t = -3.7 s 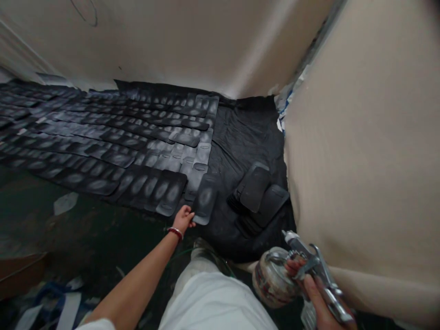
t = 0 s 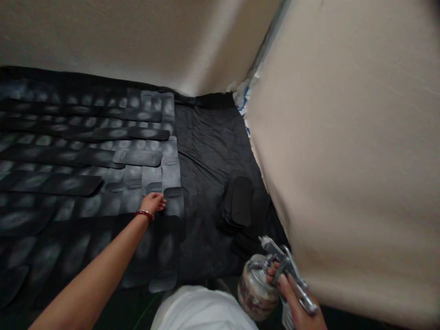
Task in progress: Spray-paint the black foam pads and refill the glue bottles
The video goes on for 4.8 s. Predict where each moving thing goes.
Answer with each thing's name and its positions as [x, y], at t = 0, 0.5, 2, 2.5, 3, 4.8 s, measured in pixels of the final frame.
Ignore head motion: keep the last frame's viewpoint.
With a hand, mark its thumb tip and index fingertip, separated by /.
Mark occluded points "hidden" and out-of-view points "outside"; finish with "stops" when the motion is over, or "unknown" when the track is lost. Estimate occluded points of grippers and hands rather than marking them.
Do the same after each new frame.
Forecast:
metal spray gun with cup: [278, 272] [296, 286] [314, 285] hidden hidden hidden
black foam pad: [241, 200] [251, 200] [247, 199] [116, 188] [110, 189] [110, 189]
left hand: [163, 196]/[163, 197] [241, 215]/[234, 211] [238, 218]/[236, 212] [137, 204]/[130, 203] unknown
right hand: [281, 278]/[275, 274] [299, 290]/[287, 286] [314, 293]/[300, 284] unknown

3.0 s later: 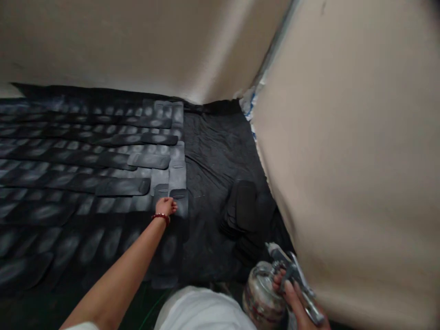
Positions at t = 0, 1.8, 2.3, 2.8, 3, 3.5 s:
metal spray gun with cup: hidden hidden hidden hidden [287, 285] [295, 275]
black foam pad: [246, 204] hidden [75, 230] [78, 218] stops

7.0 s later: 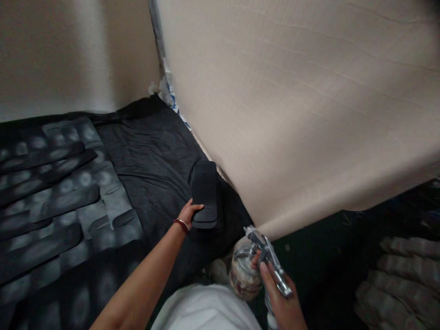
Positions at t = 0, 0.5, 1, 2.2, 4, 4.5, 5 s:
metal spray gun with cup: [261, 261] [268, 261] [264, 254] [240, 237] hidden [245, 246] [246, 238]
stack of black foam pads: [204, 194] [219, 202] [205, 184] [207, 195] stops
black foam pad: hidden hidden hidden [206, 185] outside outside hidden
left hand: [203, 206]/[202, 199] [219, 211]/[209, 207] [205, 191]/[197, 180] [199, 201]/[197, 201] outside [122, 306]/[126, 320] [203, 202]/[200, 204]
right hand: [261, 265]/[255, 259] [271, 264]/[264, 258] [266, 259]/[259, 256] [239, 238]/[236, 235] unknown

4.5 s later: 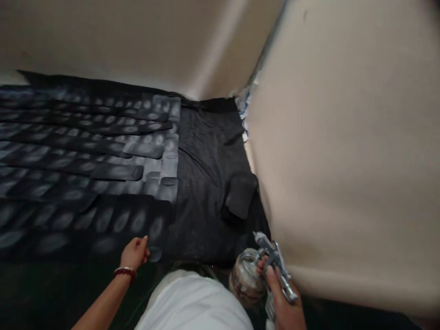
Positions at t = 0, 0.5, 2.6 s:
metal spray gun with cup: [268, 266] [274, 260] hidden
black foam pad: [241, 195] [246, 191] [106, 200]
left hand: [149, 236]/[148, 248] [237, 203]/[232, 203] [152, 208]/[150, 207]
right hand: [269, 268]/[263, 262] [275, 259]/[267, 260] unknown

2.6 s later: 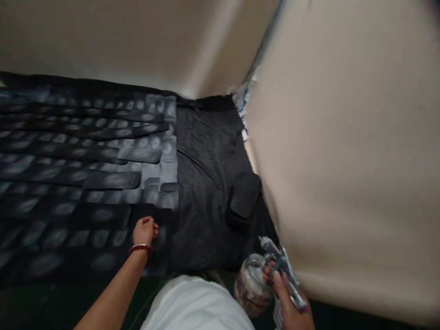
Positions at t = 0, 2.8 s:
left hand: [154, 219]/[152, 218] [186, 196]/[185, 198]

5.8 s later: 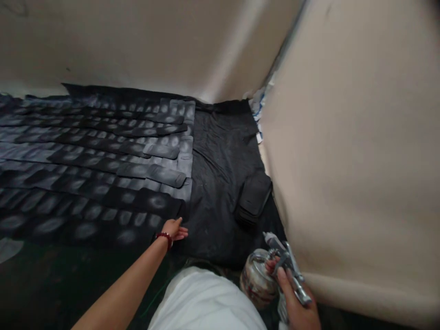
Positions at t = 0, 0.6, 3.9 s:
metal spray gun with cup: [280, 260] [284, 251] [279, 225]
left hand: [182, 217]/[183, 222] [244, 198]/[241, 196] [242, 197]/[238, 197]

